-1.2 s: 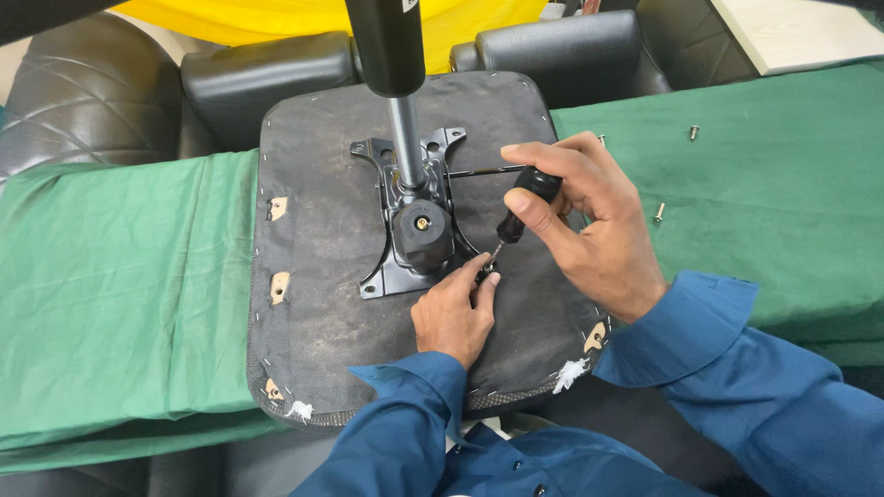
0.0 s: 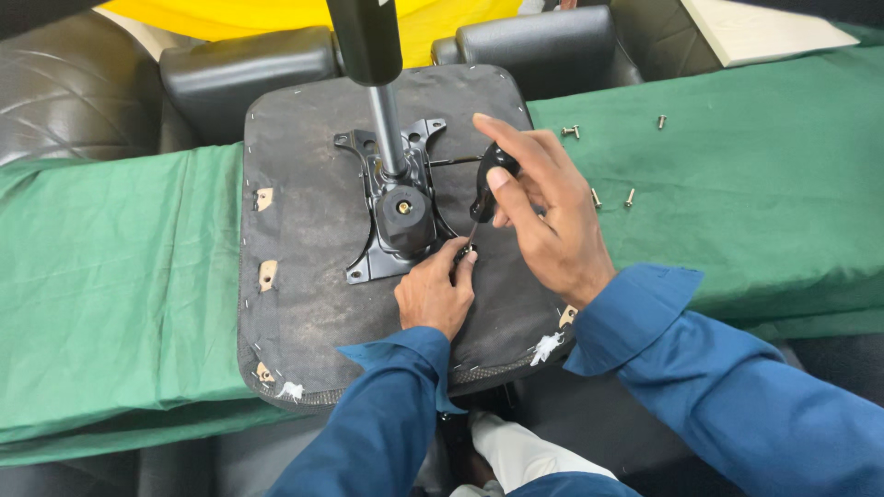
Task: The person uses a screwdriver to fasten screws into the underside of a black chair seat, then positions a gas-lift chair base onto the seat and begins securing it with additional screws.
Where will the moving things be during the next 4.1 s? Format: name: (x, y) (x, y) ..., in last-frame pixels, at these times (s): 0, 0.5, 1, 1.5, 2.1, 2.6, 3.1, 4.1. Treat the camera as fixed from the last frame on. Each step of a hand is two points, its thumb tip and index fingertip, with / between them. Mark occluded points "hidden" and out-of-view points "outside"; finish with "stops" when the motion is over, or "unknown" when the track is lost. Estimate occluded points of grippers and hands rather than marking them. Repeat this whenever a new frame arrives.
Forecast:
black-handled screwdriver: (488, 191) (489, 184) (482, 185) (471, 188) (479, 191) (483, 189) (463, 188) (480, 196)
left hand: (471, 255)/(465, 240) (473, 252)/(468, 239) (472, 252)/(467, 239) (469, 256)/(465, 242) (472, 255)/(465, 242) (473, 262)/(468, 239) (470, 264)/(466, 243) (470, 277)/(459, 245)
right hand: (492, 179)/(481, 127) (484, 190)/(476, 140) (477, 178)/(470, 133) (469, 182)/(461, 137) (479, 185)/(467, 141) (478, 183)/(471, 137) (463, 185)/(450, 141) (485, 181)/(467, 139)

